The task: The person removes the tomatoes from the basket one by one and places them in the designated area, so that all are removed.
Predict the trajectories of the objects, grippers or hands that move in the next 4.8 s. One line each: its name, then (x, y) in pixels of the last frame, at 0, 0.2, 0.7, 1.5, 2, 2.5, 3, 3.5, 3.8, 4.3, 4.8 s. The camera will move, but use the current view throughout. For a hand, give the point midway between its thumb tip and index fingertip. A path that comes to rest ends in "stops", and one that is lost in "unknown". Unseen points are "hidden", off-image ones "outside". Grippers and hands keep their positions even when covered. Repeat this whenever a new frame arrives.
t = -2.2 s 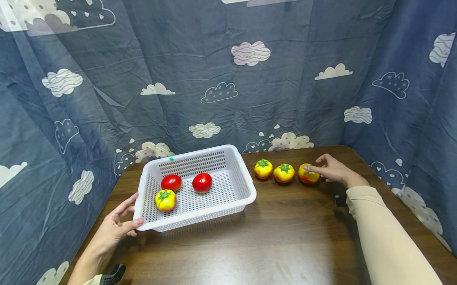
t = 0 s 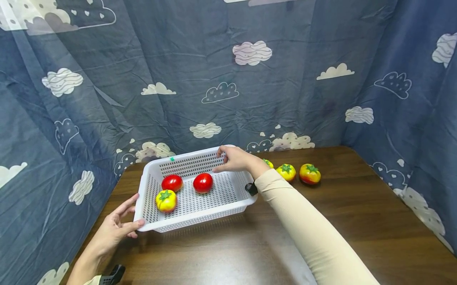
red and yellow tomato: (203, 183) (203, 183) (203, 183) (203, 187) (205, 188) (205, 189) (201, 185) (202, 180) (205, 176) (210, 171) (217, 166)
right hand: (223, 165) (218, 168) (209, 175) (207, 186) (207, 185) (210, 188) (206, 184) (207, 178) (211, 174) (216, 169) (222, 165)

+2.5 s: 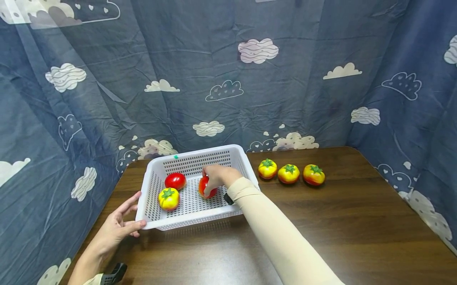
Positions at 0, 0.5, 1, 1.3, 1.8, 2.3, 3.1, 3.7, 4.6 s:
red and yellow tomato: (208, 188) (204, 184) (205, 178) (208, 175) (213, 169) (220, 165) (235, 163) (246, 163) (264, 166)
right hand: (212, 187) (209, 183) (210, 177) (214, 173) (219, 168) (226, 164) (242, 163) (253, 162) (272, 166)

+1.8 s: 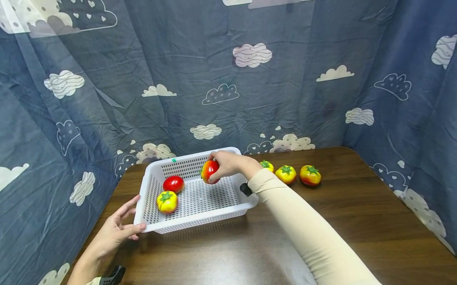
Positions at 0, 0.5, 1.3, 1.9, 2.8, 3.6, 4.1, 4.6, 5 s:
red and yellow tomato: (210, 172) (217, 167) (232, 165) (242, 165) (260, 167) (265, 181) (264, 187) stops
right hand: (216, 171) (223, 166) (239, 164) (249, 164) (269, 167) (274, 181) (273, 188) stops

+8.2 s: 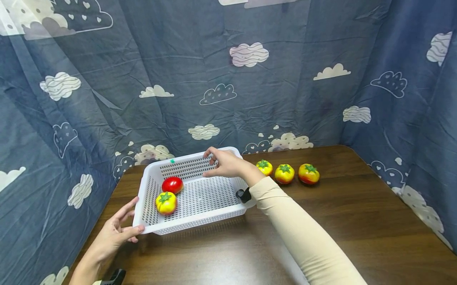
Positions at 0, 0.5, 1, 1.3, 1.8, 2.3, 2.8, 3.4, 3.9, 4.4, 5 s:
yellow ribbed tomato: (166, 203) (166, 203) (166, 203) (166, 203) (167, 204) (168, 204) (174, 198) (186, 191) (197, 189) (205, 189) (214, 185)
right hand: (211, 166) (193, 174) (179, 187) (174, 196) (174, 202) (174, 205) (180, 198) (191, 192) (203, 191) (210, 191) (219, 187)

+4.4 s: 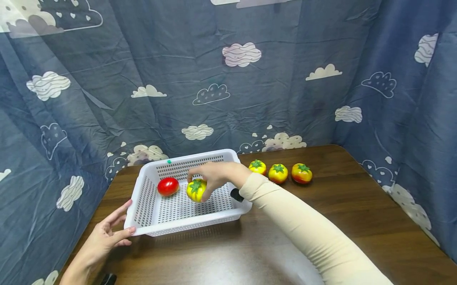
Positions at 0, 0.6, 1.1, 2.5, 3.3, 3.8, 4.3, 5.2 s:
yellow ribbed tomato: (198, 190) (207, 185) (218, 180) (256, 176) (278, 181) (281, 187) stops
right hand: (203, 192) (212, 187) (223, 181) (261, 176) (282, 182) (285, 185) (284, 188) (282, 188)

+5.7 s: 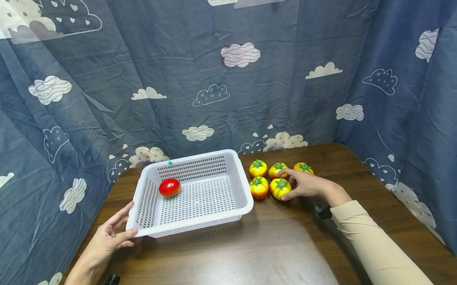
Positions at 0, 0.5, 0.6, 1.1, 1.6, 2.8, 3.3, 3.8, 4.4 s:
red and yellow tomato: (169, 188) (169, 188) (169, 188) (169, 188) (169, 188) (169, 188) (169, 188) (166, 191) (164, 197)
right hand: (285, 186) (286, 173) (284, 170) (254, 162) (224, 165) (188, 184) (180, 190) (174, 193) (173, 198)

